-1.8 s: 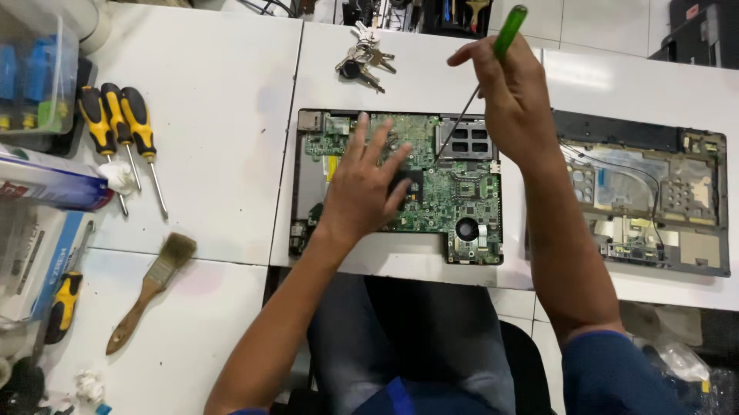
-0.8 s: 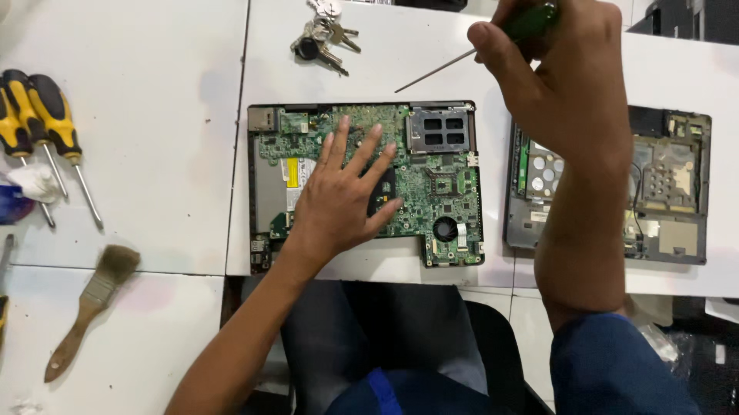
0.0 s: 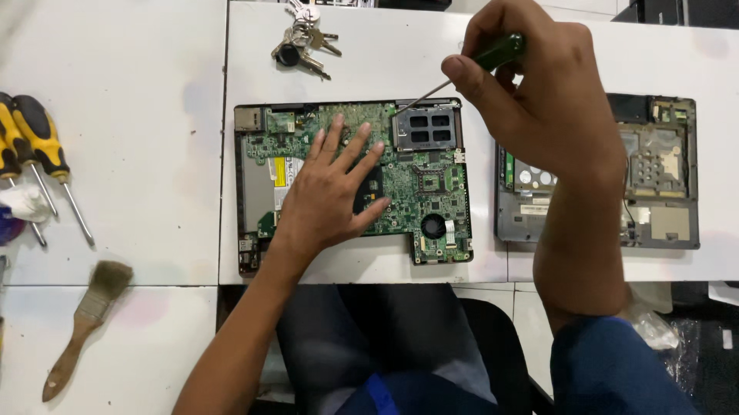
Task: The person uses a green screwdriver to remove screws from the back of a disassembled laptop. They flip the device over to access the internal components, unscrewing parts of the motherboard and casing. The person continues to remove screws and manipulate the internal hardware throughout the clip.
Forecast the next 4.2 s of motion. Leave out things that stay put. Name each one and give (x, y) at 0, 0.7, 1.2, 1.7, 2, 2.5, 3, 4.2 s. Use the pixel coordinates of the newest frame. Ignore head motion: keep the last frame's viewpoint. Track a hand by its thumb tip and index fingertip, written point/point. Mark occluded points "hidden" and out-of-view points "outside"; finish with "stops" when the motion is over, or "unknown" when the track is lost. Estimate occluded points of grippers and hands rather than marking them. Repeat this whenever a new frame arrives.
green-handled screwdriver: (464, 74) (507, 104) (475, 180) (472, 174) (470, 172) (471, 169) (504, 160) (577, 236)
left hand: (391, 199)/(383, 142) (388, 196)/(383, 142) (389, 196)/(380, 147) (388, 196)/(380, 148) (387, 197)/(380, 148) (388, 196)/(380, 147) (390, 197)/(381, 147) (402, 233)/(393, 176)
right hand: (446, 61)/(474, 54) (476, 61)/(482, 90) (471, 195)/(466, 181) (466, 191)/(465, 185) (465, 189)/(467, 184) (468, 189)/(467, 182) (487, 174)/(484, 164) (600, 233)/(592, 231)

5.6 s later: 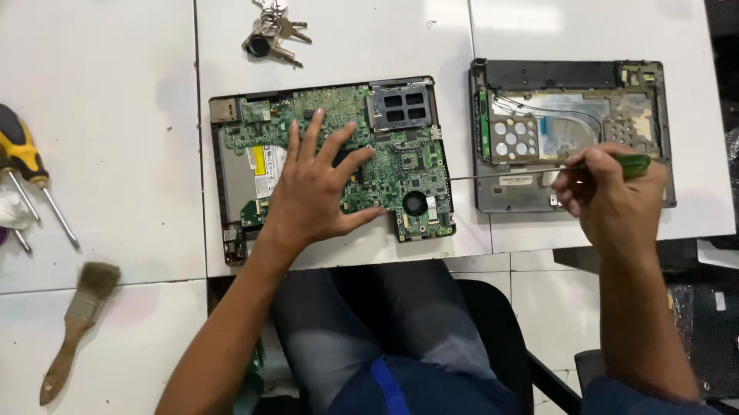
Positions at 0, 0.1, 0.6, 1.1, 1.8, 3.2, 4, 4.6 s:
green-handled screwdriver: (557, 171) (554, 172) (550, 179) (532, 185) (519, 165) (537, 166) (508, 180) (528, 143)
left hand: (386, 214)/(373, 154) (386, 215)/(374, 153) (388, 185)/(371, 125) (390, 237)/(383, 136) (371, 199)/(362, 205) (368, 205)/(365, 212) (368, 208)/(364, 216) (363, 207)/(360, 218)
right hand: (591, 148)/(571, 167) (589, 149)/(580, 166) (559, 186)/(555, 177) (527, 190)/(543, 198) (523, 169)/(556, 196) (531, 165)/(580, 191) (556, 177)/(554, 227) (531, 150)/(564, 170)

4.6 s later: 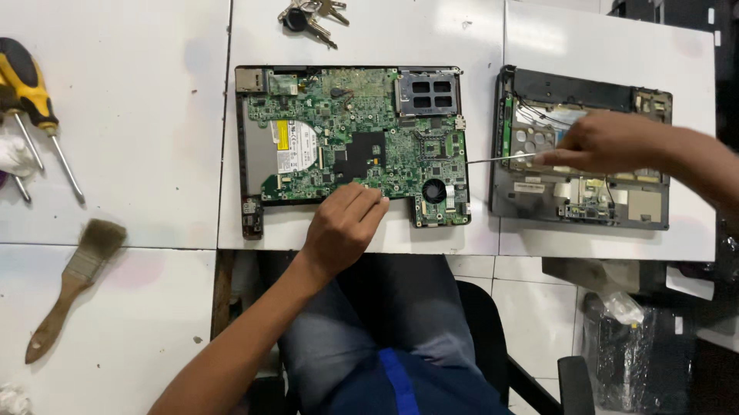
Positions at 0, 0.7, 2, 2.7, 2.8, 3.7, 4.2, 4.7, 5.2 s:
green-handled screwdriver: (540, 154) (536, 163) (499, 168) (488, 173) (488, 174) (506, 139) (526, 146) (598, 61) (517, 39)
black laptop base with green motherboard: (352, 143) (356, 146) (351, 138) (351, 138) (351, 138) (351, 138) (373, 161) (382, 126) (365, 131)
left hand: (385, 194)/(380, 204) (381, 196)/(383, 199) (384, 194)/(382, 200) (378, 190)/(394, 182) (379, 190)/(395, 181) (345, 196)/(302, 130) (307, 254)/(278, 186) (255, 132)/(216, 118) (253, 69)/(239, 77)
right hand: (543, 161)/(571, 184) (534, 173)/(552, 184) (501, 171)/(517, 199) (501, 195)/(504, 183) (500, 195)/(503, 182) (457, 188)/(478, 148) (488, 175)/(485, 152) (535, 117)/(545, 105) (479, 38)/(480, 68)

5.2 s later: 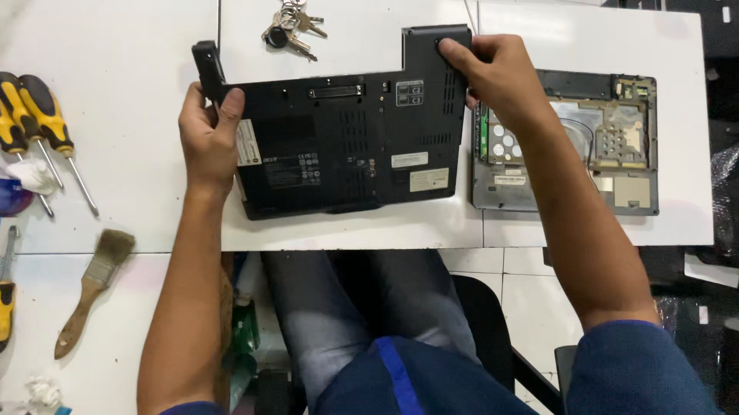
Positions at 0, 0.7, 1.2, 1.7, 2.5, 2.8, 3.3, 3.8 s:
green-handled screwdriver: (479, 41) (467, 62) (475, 60) (501, 79) (439, 35) (434, 56) (410, 80) (412, 80)
black laptop base with green motherboard: (344, 138) (347, 158) (348, 158) (346, 169) (348, 181) (344, 159) stops
left hand: (237, 90)/(227, 97) (255, 110)/(239, 109) (253, 113)/(233, 106) (263, 118)/(248, 125) (260, 134)/(234, 127) (331, 99)/(327, 91) (387, 113)/(396, 95) (391, 110)/(397, 98)
right hand: (443, 44)/(449, 71) (440, 78)/(441, 94) (445, 81)/(446, 90) (482, 156)/(473, 62) (416, 23)/(415, 56) (406, 64)/(430, 52) (389, 78)/(407, 61) (390, 76)/(405, 61)

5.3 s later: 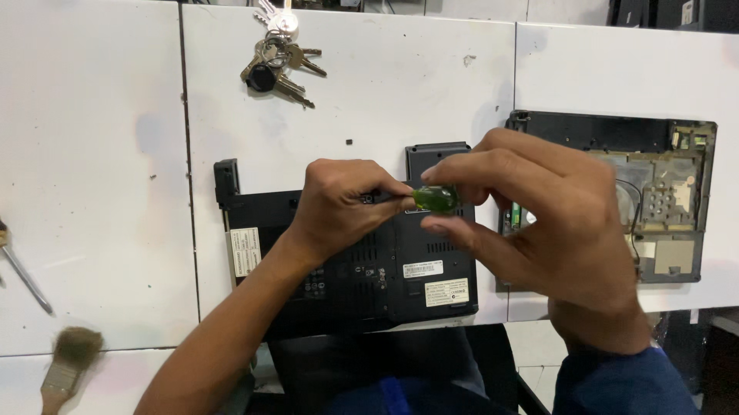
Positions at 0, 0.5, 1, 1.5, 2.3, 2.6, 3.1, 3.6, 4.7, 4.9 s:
green-handled screwdriver: (416, 198) (440, 186) (423, 176) (430, 180) (444, 177) (431, 190) (430, 179) (433, 177) (430, 185) (435, 185)
left hand: (419, 202)/(407, 194) (416, 198)/(426, 185) (415, 197)/(425, 181) (417, 198)/(426, 181) (405, 188)/(428, 181) (413, 198)/(423, 187) (415, 195)/(424, 180) (416, 196)/(425, 179) (422, 200)/(418, 183) (420, 198)/(418, 185)
right hand: (416, 226)/(432, 182) (427, 194)/(476, 172) (444, 167)/(444, 138) (463, 179)/(443, 142) (454, 173)/(434, 124) (420, 196)/(418, 133) (436, 183)/(427, 137) (439, 179)/(432, 136) (419, 189)/(432, 157) (421, 189)/(421, 138)

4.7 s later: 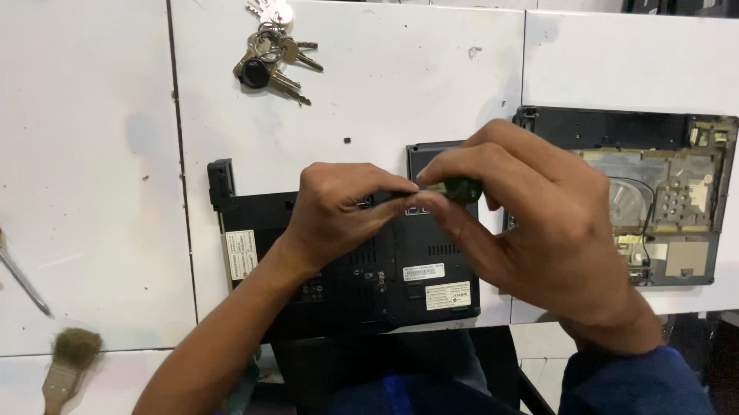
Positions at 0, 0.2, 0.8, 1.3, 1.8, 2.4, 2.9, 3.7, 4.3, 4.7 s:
green-handled screwdriver: (430, 190) (435, 191) (459, 176) (445, 182) (428, 193) (443, 198) (425, 191) (437, 183) (451, 193) (439, 201)
left hand: (422, 204)/(418, 186) (420, 201)/(417, 188) (407, 189)/(411, 168) (410, 197)/(427, 185) (408, 200)/(410, 193) (415, 205)/(431, 191) (422, 201)/(416, 190) (426, 198)/(432, 183) (437, 221)/(431, 202) (431, 230)/(424, 209)
right hand: (417, 198)/(430, 164) (419, 198)/(419, 144) (436, 176)/(455, 163) (427, 182)/(442, 172) (415, 210)/(437, 176) (440, 204)/(437, 132) (419, 217)/(433, 140) (442, 200)/(431, 158) (437, 212)/(447, 186) (429, 218)/(436, 190)

